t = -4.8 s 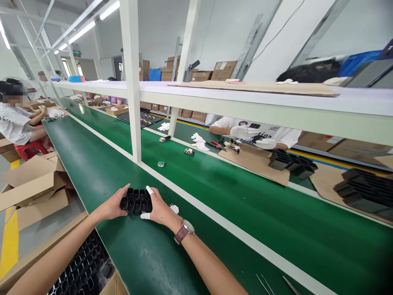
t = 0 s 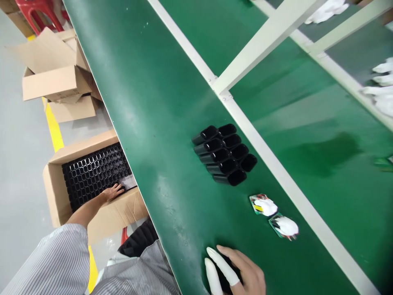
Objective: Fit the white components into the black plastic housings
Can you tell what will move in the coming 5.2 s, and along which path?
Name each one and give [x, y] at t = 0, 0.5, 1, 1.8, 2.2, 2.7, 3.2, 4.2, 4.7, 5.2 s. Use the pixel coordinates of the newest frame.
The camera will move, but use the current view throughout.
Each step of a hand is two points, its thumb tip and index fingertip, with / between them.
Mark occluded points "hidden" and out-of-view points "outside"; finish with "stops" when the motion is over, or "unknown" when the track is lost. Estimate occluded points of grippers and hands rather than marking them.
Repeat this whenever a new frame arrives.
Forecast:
bunch of black plastic housings: hidden [113, 180] [129, 184] [198, 205] [193, 168] [190, 164] [194, 163] [190, 158] stops
left hand: [115, 197]/[125, 189] [110, 187]/[114, 172] unknown

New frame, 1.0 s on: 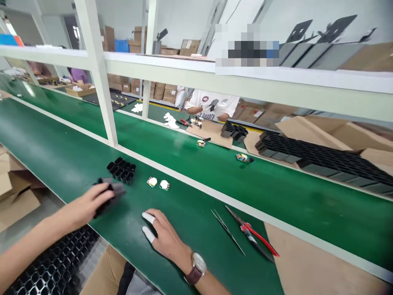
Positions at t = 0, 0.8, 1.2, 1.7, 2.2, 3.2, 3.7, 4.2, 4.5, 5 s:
bunch of black plastic housings: [89, 238] [119, 203] [113, 187] [113, 186] [114, 185] [109, 183] stops
white component on circuit board: [165, 185] [165, 185] [165, 185] [165, 185] [165, 185] [165, 185] [165, 185] [165, 185] [165, 185] [183, 202]
single black plastic housing: hidden hidden hidden hidden hidden hidden hidden [113, 193] [120, 197] [161, 214]
right hand: [147, 227]/[142, 215] [141, 215]/[131, 189] [124, 201]/[122, 182] [124, 197]/[123, 184] [126, 193]/[124, 184] [129, 200]/[127, 186] [146, 214]/[141, 201] [172, 225]/[164, 217] [173, 219]/[167, 209] [184, 207]/[182, 199]

